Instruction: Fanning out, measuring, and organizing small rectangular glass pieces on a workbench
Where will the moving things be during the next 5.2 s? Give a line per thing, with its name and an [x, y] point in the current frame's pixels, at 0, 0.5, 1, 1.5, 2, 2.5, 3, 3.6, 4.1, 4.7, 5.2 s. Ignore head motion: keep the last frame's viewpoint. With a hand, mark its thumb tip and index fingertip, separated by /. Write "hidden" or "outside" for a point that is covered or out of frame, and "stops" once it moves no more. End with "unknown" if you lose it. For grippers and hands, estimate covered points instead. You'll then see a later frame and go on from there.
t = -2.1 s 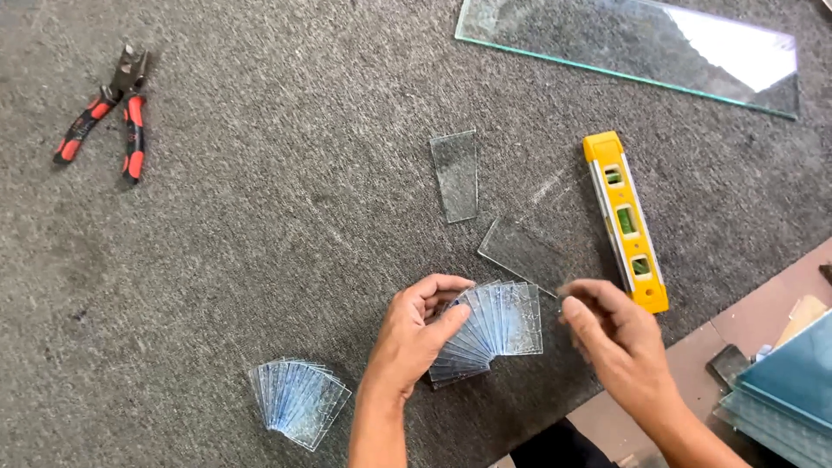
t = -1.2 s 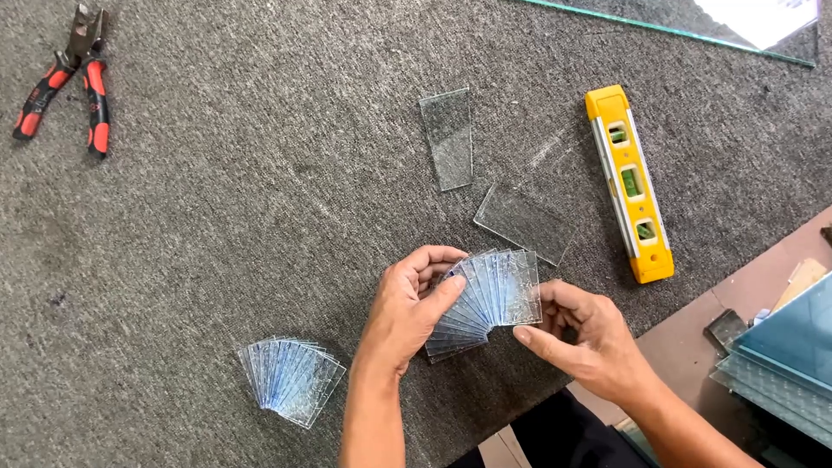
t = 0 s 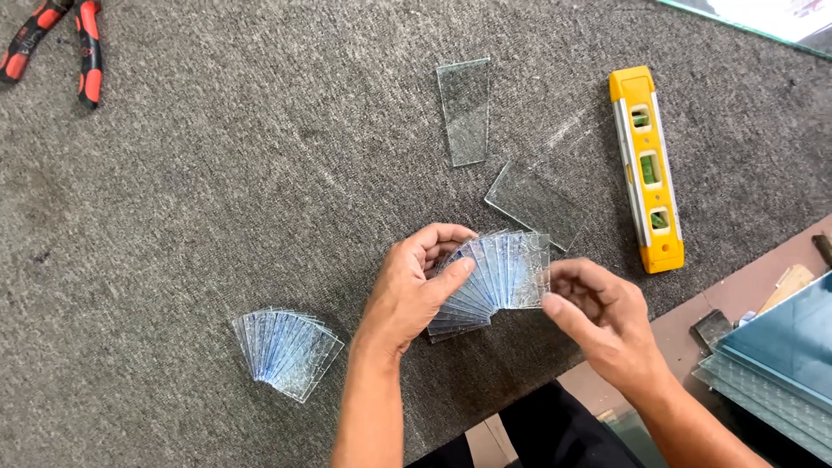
small rectangular glass piece: [536, 205] [540, 206] [512, 254] [506, 247] [503, 247] [501, 246] [502, 245] [501, 245] [500, 245] [548, 206] [548, 206]
left hand: [474, 266]/[475, 240] [470, 267]/[470, 240] [476, 271]/[473, 245] [477, 268]/[475, 240] [475, 270]/[474, 240] [469, 279]/[474, 240] [466, 281]/[475, 242] [466, 283]/[475, 242] [474, 274]/[474, 244] [474, 272]/[474, 244] [474, 284]/[472, 242]
right hand: [545, 300]/[542, 285] [556, 252]/[567, 229] [552, 300]/[551, 290] [530, 288]/[537, 273] [531, 292]/[535, 271] [531, 291]/[540, 286] [530, 288]/[541, 288] [533, 290]/[548, 296] [531, 284]/[540, 286] [579, 290]/[575, 275] [528, 283]/[539, 298]

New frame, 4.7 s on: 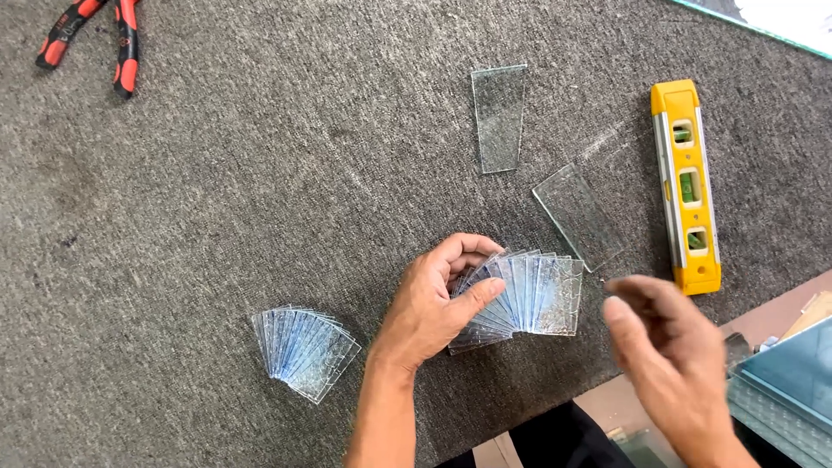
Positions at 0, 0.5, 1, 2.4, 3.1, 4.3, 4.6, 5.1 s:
large fanned stack of glass pieces: [517, 296] [513, 293] [511, 289] [512, 295] [502, 294] [497, 279] stops
left hand: [501, 284]/[501, 255] [500, 297]/[499, 253] [498, 294]/[498, 254] [492, 287]/[493, 258] [490, 285]/[476, 257] [471, 280]/[451, 245] [466, 264]/[469, 253] [469, 264]/[467, 254]
right hand: [607, 309]/[603, 292] [555, 298]/[566, 314] [555, 293]/[569, 309] [787, 241]/[795, 234] [755, 228]/[776, 223] [574, 287]/[571, 303] [538, 281]/[545, 281] [530, 286]/[542, 284]

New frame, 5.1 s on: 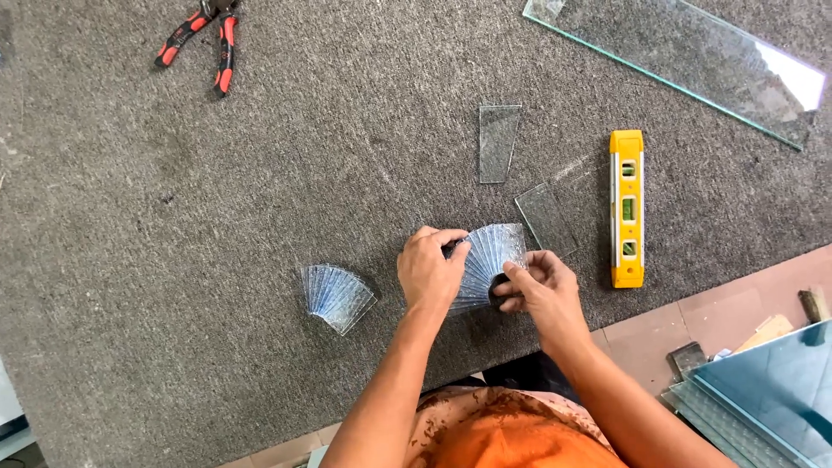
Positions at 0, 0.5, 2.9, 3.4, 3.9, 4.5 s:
orange and black tape measure: hidden hidden hidden outside [764, 354] [827, 275]
left hand: [465, 246]/[464, 238] [466, 248]/[464, 241] outside/[814, 227] outside/[831, 199] [728, 337]/[699, 324] [468, 239]/[450, 250]

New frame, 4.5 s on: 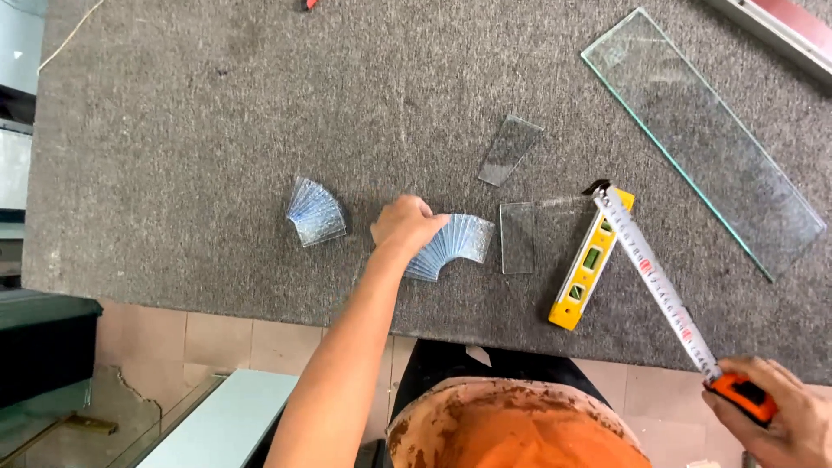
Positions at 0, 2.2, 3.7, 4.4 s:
large fanned stack of glass pieces: [450, 242] [452, 262] stops
orange and black tape measure: [744, 396] [658, 244] [566, 279] [496, 314]
left hand: [450, 220]/[432, 224] [443, 249]/[445, 221] [440, 248]/[441, 225] [443, 253]/[452, 225]
right hand: [708, 401]/[720, 372] [660, 247]/[643, 237] [540, 268]/[548, 262] [486, 295]/[492, 286]

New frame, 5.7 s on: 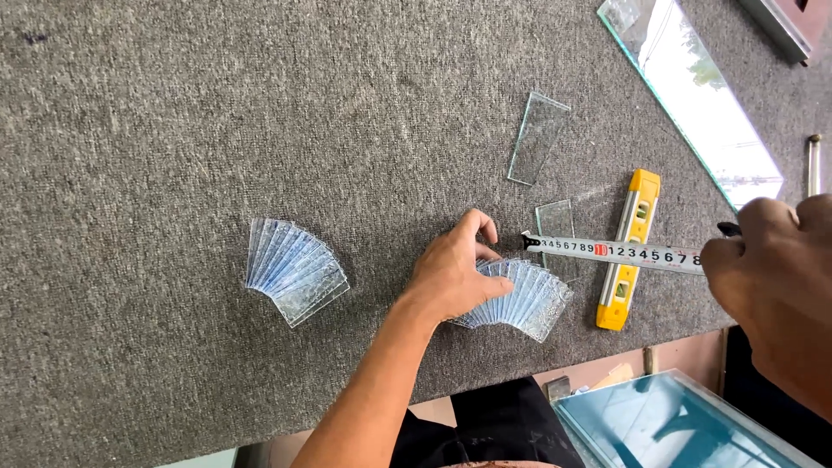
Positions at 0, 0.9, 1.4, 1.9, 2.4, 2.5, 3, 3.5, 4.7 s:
large fanned stack of glass pieces: [517, 296] [517, 298] [517, 298] [515, 298] [515, 297] [516, 297] [517, 300] [512, 300] [484, 263]
orange and black tape measure: [741, 260] [704, 257] [705, 262] [701, 264] [700, 265] [699, 266] [700, 266] [694, 268] [810, 288]
left hand: [509, 291]/[494, 245] [508, 292]/[494, 248] [509, 292]/[495, 247] [508, 292]/[494, 247] [509, 293]/[493, 248] [509, 291]/[493, 247] [509, 297]/[500, 250] [506, 293]/[495, 250] [479, 259]/[458, 214]
right hand: [768, 268]/[762, 282] [736, 267]/[727, 280] [740, 274]/[723, 286] [729, 271]/[723, 289] [725, 269]/[724, 292] [718, 265]/[723, 293] [722, 264]/[721, 291] [719, 268]/[722, 302] [759, 297]/[767, 268]

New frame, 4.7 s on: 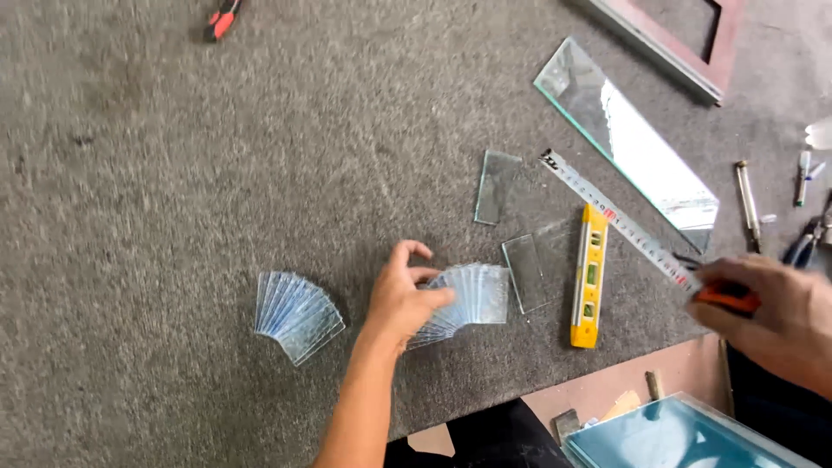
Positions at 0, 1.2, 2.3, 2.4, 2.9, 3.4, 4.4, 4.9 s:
large fanned stack of glass pieces: [458, 299] [431, 252] stops
orange and black tape measure: [728, 296] [694, 328] [776, 303] [781, 304] [789, 305] [826, 305] [805, 198] [773, 178]
yellow spirit level: [590, 274] [590, 274] [581, 170] [544, 124] [538, 89] stops
long glass strip: [629, 143] [629, 143] [629, 143] [629, 143] [630, 151] [681, 155] [704, 276] [709, 275]
left hand: [451, 296]/[431, 260] [504, 251]/[488, 235] [609, 175]/[583, 158] [570, 129]/[549, 112] [644, 185]/[664, 134] [715, 151]/[701, 151] [698, 258]/[691, 239] [529, 272]/[505, 286]
right hand: [691, 308]/[694, 283] [678, 331]/[677, 319] [766, 309]/[761, 298] [771, 309]/[766, 298] [776, 306]/[781, 300] [811, 300]/[810, 294] [802, 198]/[808, 179] [754, 176]/[784, 149]

